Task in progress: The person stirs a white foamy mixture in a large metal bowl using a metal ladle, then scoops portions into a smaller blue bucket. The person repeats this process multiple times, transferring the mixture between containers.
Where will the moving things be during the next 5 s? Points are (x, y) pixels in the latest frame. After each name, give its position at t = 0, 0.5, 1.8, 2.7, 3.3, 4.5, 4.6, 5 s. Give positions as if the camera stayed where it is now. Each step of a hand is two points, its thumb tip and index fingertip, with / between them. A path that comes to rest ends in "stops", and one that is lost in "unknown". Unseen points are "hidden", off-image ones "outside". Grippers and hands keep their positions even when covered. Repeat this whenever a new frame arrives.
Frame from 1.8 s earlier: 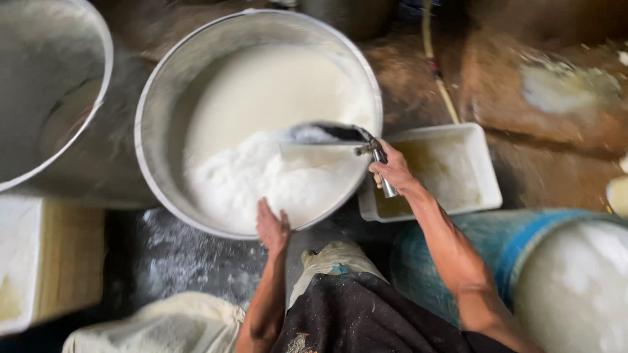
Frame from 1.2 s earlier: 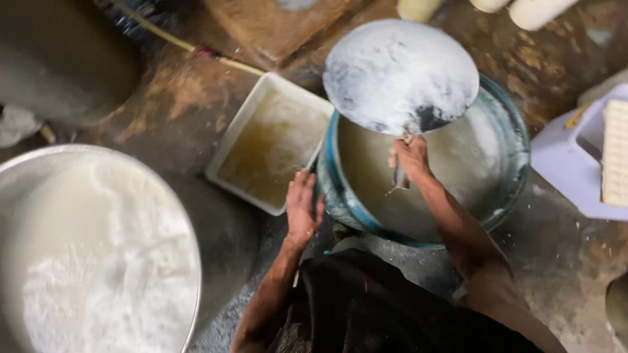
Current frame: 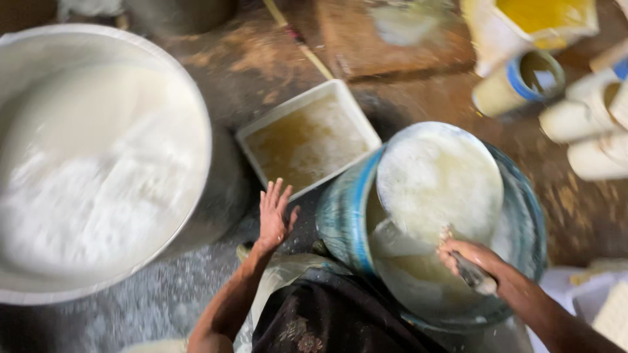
large shallow metal ladle: (440, 186) (293, 169) (486, 217) (414, 180) (247, 157) (469, 222) (456, 226) (420, 205)
left hand: (296, 209)/(289, 187) (163, 232)/(146, 221) (367, 215)/(361, 187) (247, 202)/(228, 185) (162, 233)/(145, 227) (373, 241)/(380, 221) (368, 240)/(375, 221) (363, 231)/(367, 208)
right hand: (441, 247)/(442, 255) (324, 222)/(325, 230) (473, 259)/(472, 260) (415, 233)/(413, 241) (281, 200)/(286, 205) (452, 258)/(453, 260) (427, 255)/(427, 258) (400, 252)/(397, 258)

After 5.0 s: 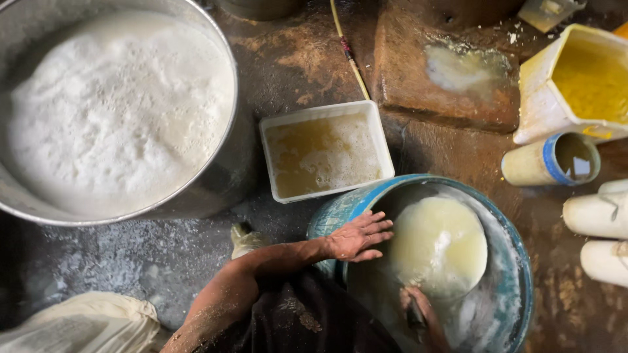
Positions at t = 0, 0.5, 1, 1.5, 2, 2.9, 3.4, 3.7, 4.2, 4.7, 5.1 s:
large shallow metal ladle: (438, 249) (406, 203) (273, 146) (236, 81) (172, 24) (110, 90) (169, 85) (212, 58) (180, 55) (81, 85) (125, 118)
left hand: (378, 255)/(389, 234) (227, 180)/(215, 161) (171, 164)/(180, 162) (156, 166)/(169, 167) (171, 169)/(158, 169) (186, 173)/(163, 172) (178, 171)/(155, 169) (175, 171)/(153, 169) (171, 171)/(152, 170) (179, 171)/(161, 170) (179, 176)/(160, 175)
right hand: (403, 288)/(397, 292) (395, 262)/(392, 269) (290, 198)/(293, 207) (268, 122)/(270, 127) (196, 36)/(199, 38) (141, 92)/(127, 68) (197, 90)/(183, 65) (242, 72)/(235, 59) (212, 76)/(216, 81) (125, 85)/(119, 78) (150, 120)/(130, 100)

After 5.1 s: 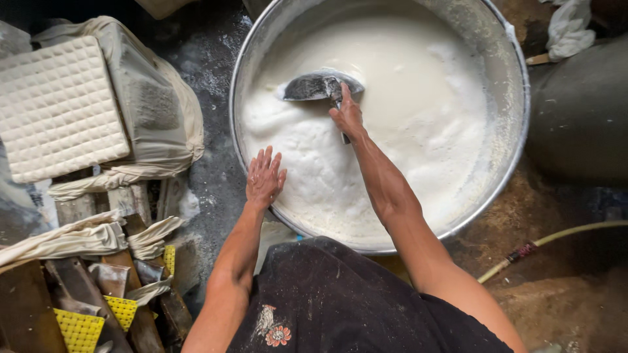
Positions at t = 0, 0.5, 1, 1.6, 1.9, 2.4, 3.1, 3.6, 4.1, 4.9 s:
large shallow metal ladle: (324, 88) (375, 125) (412, 152) (383, 52) (337, 42) (357, 91) (419, 157) (413, 107) (373, 38) (367, 101)
right hand: (332, 112)/(345, 82) (379, 144)/(403, 123) (402, 191)/(400, 185) (383, 92)/(383, 93) (353, 71)/(359, 61) (360, 111)/(380, 87) (413, 194)/(431, 186) (404, 144)/(403, 150) (383, 70)/(388, 67) (371, 120)/(385, 98)

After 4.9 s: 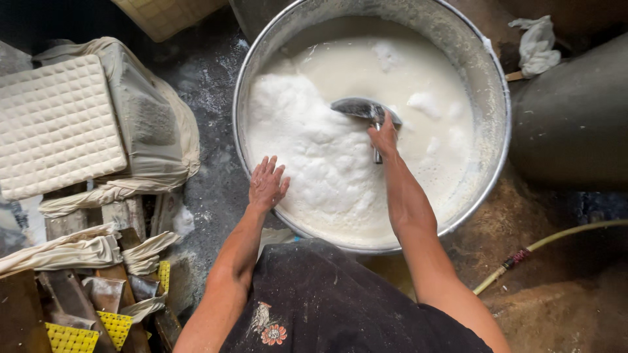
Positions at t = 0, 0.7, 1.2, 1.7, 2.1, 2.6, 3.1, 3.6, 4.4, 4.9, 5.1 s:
large shallow metal ladle: (366, 111) (415, 161) (394, 90) (335, 49) (353, 93) (402, 147) (406, 149) (367, 77) (356, 115) (407, 155) (410, 163)
right hand: (371, 129)/(383, 108) (418, 196)/(423, 189) (389, 123)/(388, 125) (352, 74)/(362, 64) (358, 113)/(376, 90) (410, 170)/(423, 158) (400, 183)/(400, 181) (372, 111)/(373, 109) (365, 133)/(375, 108) (418, 178)/(430, 165) (419, 192)/(425, 189)

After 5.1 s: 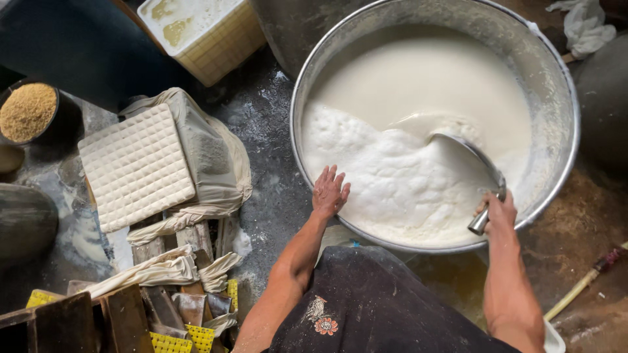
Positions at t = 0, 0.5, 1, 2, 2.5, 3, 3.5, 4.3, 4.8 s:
large shallow metal ladle: (471, 163) (431, 116) (378, 96) (441, 167) (414, 187) outside outside outside outside
left hand: (347, 186)/(343, 175) (346, 189)/(341, 178) (351, 195)/(345, 184) (348, 188)/(344, 177) (348, 185)/(344, 163) (402, 300)/(420, 283) outside outside/(439, 344) (347, 199)/(349, 178)
right hand: (486, 190)/(492, 186) (434, 147)/(432, 145) (400, 109)/(400, 98) (442, 180)/(454, 168) (426, 220)/(445, 204) outside outside outside outside

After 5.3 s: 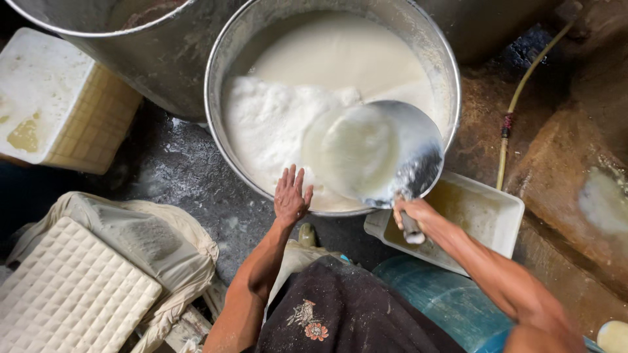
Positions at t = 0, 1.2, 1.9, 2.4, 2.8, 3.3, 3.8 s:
large shallow metal ladle: (385, 155) outside outside (485, 249) (396, 165) (434, 136) outside
left hand: (310, 187)/(300, 169) outside (473, 302)/(492, 284) (319, 187)/(314, 166) (304, 180)/(297, 160) (341, 189)/(340, 165) outside
right hand: (396, 205)/(397, 212) outside outside (471, 310)/(464, 318) (395, 218)/(402, 227) (436, 191)/(438, 192) outside

